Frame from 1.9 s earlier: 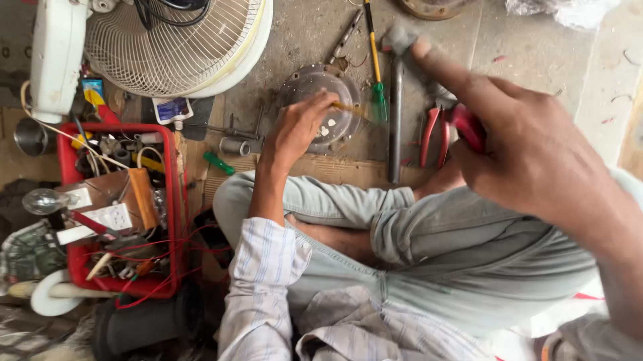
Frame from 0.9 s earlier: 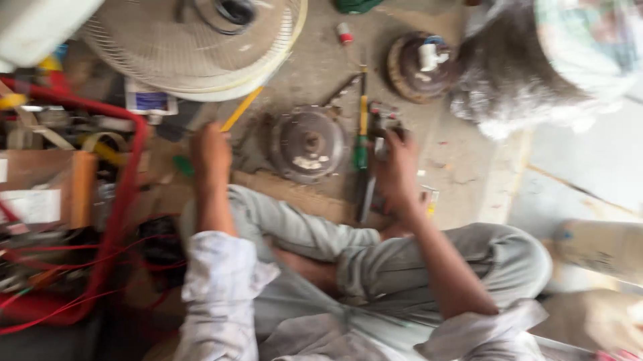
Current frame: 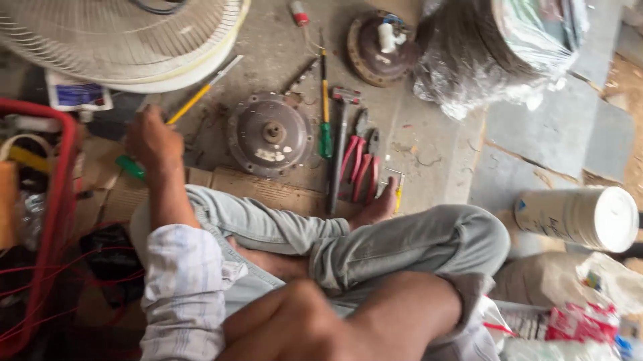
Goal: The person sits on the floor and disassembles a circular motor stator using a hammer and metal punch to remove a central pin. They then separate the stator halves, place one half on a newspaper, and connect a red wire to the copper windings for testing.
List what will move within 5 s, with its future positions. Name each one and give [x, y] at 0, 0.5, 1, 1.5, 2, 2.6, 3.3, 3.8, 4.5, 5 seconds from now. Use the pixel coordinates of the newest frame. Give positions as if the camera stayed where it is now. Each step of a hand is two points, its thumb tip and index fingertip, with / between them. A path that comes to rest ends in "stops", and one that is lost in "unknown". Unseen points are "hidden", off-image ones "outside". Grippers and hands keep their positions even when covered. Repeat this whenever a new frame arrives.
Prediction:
long yellow screwdriver shaft: [193, 101] [114, 124] stops
reddish-brown motor cover: [271, 134] [253, 133] [281, 120] [288, 141] [295, 159] [296, 162] [288, 132] [294, 122] [284, 123] [292, 123]
domed motor housing with green inner ring: hidden [250, 102] [285, 93] [307, 111] [296, 114] [297, 110] [202, 128] [208, 131] [200, 131] [206, 126]
left hand: [163, 126]/[157, 109] [225, 114]/[205, 121] [227, 98]/[217, 87] [271, 90]/[256, 59] [256, 92]/[259, 85] [256, 84]/[247, 66] [182, 101]/[186, 74] [184, 103]/[185, 72] [155, 105]/[181, 66] [170, 104]/[188, 69]
right hand: outside/[284, 359] [304, 116]/[309, 120] [360, 93]/[334, 84] [368, 85]/[349, 77] [338, 96]/[327, 84] [328, 93]/[339, 65] [343, 113]/[344, 99] [287, 146]/[281, 138] [296, 134]/[300, 114] [302, 127]/[324, 128]

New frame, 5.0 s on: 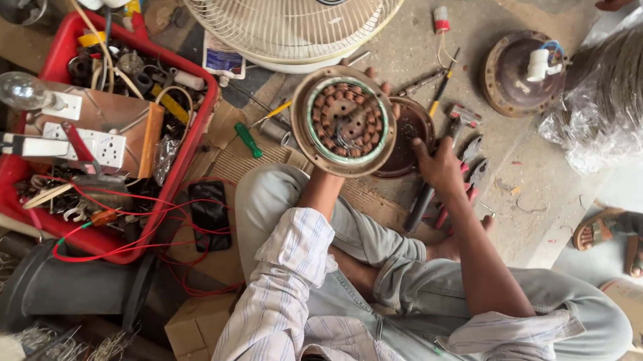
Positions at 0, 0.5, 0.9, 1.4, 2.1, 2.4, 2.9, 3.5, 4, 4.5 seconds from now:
reddish-brown motor cover: [408, 136] [436, 76] [422, 65] stops
domed motor housing with green inner ring: [344, 121] [348, 122] [342, 123] [344, 112] [351, 127] [366, 143] [365, 147] [388, 146] [385, 155] [385, 155]
copper-wound stator with shaft: [347, 120] [352, 120] [348, 117] [349, 107] [354, 128] [371, 145] [373, 150] [393, 147] [397, 147] [380, 156]
left hand: [322, 92]/[347, 63] [326, 94]/[346, 72] [304, 100]/[322, 78] [318, 94]/[336, 70] [332, 107]/[352, 82] [358, 115]/[382, 87] [363, 108]/[386, 91] [343, 89]/[353, 89] [376, 90]/[372, 85] [231, 173]/[216, 153]
right hand: [417, 143]/[438, 150] [451, 88]/[456, 94] [479, 126]/[410, 127] [439, 149]/[459, 127] [436, 141]/[438, 123] [405, 150]/[407, 133] [400, 148]/[413, 141] [415, 146]/[412, 141] [395, 145]/[399, 134] [422, 195]/[424, 166]

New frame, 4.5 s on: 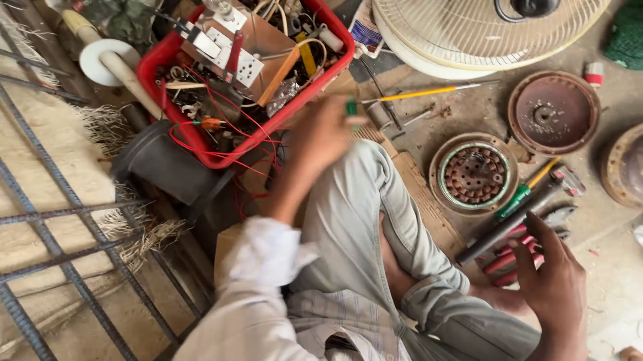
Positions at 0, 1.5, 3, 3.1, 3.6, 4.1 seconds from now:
thin metal punch tool: [382, 95] [404, 126] [468, 182] [476, 184] [492, 176] [486, 193]
left hand: [348, 127]/[346, 104] [393, 119]/[402, 114] [491, 204]/[493, 193] [494, 209]/[499, 197] [507, 187]/[512, 173] [503, 212]/[509, 202]
right hand: [513, 241]/[532, 215] [510, 265]/[529, 239] [529, 254]/[546, 240] [517, 243]/[536, 228] [496, 237]/[502, 219] [492, 237]/[498, 221]

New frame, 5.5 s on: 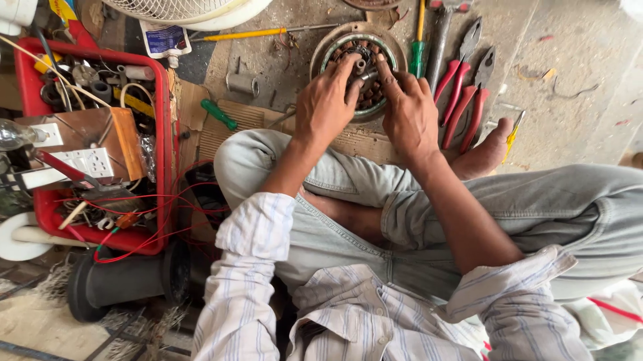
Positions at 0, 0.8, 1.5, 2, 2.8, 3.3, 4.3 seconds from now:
hammer with dark metal handle: [437, 55] [440, 85] [404, 113] [401, 125] [419, 138] [425, 135] [390, 134]
thin metal punch tool: [327, 96] [307, 102] [295, 103] [288, 107] [286, 103] [310, 98] [288, 95]
left hand: [357, 79]/[351, 54] [362, 73]/[350, 60] [355, 74]/[341, 63] [349, 71]/[337, 65] [358, 71]/[346, 61] [348, 94]/[343, 59] [356, 68]/[345, 55]
right hand: [395, 95]/[381, 55] [437, 52]/[445, 52] [403, 123]/[426, 75] [389, 123]/[413, 73] [417, 122]/[446, 87] [422, 118]/[452, 84] [385, 132]/[407, 86]

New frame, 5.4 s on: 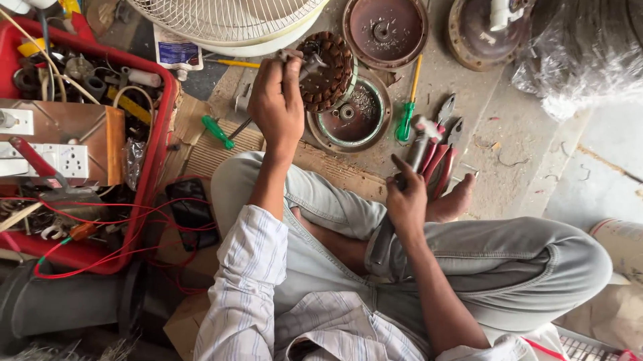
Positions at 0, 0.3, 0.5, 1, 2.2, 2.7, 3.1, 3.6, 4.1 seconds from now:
domed motor housing with green inner ring: [349, 112] [349, 112] [349, 112] [349, 112] [349, 112] [349, 112] [344, 109] [405, 125] [524, 142]
copper-wound stator with shaft: [323, 71] [334, 73] [341, 81] [371, 103] [426, 117] [362, 119] [264, 82] stops
hammer with dark metal handle: [407, 175] [397, 175] [386, 199] stops
thin metal punch tool: [266, 95] [282, 64] [285, 65] [315, 73] [150, 153] [127, 180] stops
left hand: [294, 62]/[294, 65] [281, 65]/[298, 59] [285, 66]/[301, 62] [327, 79]/[336, 68] [156, 163]/[143, 145] [356, 139]/[349, 96] [230, 103]/[261, 72] [217, 107]/[244, 73] [218, 101]/[261, 65]
right hand: [392, 181]/[396, 157] [371, 193]/[382, 162] [358, 177]/[401, 131] [365, 135]/[393, 56] [503, 145]/[436, 90] [423, 123]/[371, 107] [364, 98]/[383, 85] [431, 118]/[438, 103] [535, 148]/[534, 145]

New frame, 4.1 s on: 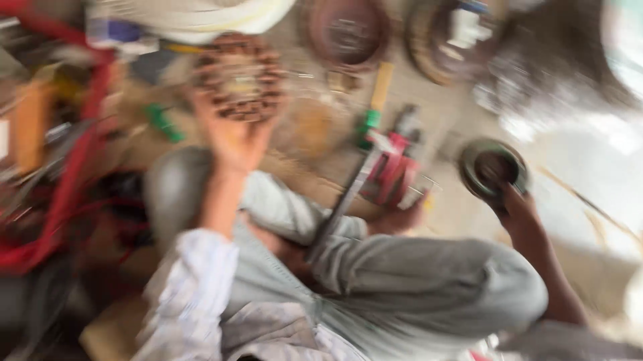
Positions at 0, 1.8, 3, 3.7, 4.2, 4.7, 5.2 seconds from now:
copper-wound stator with shaft: [239, 77] [391, 143] [366, 136] [351, 103] [352, 101] [356, 95] [361, 91]
hammer with dark metal handle: [349, 196] [349, 196] [349, 196] [349, 196] [373, 193] [422, 186] [404, 156]
left hand: [187, 91]/[240, 60] [277, 98]/[249, 74] [365, 127]/[372, 107] [356, 106]/[360, 99] [359, 109]/[358, 94] [363, 133]/[346, 62] [369, 130]/[353, 60]
right hand: [503, 179]/[503, 175] [434, 142]/[399, 124] [391, 138]/[371, 104] [413, 153]/[413, 151] [358, 169]/[375, 176] [436, 174]/[429, 176] [439, 164]/[457, 145]

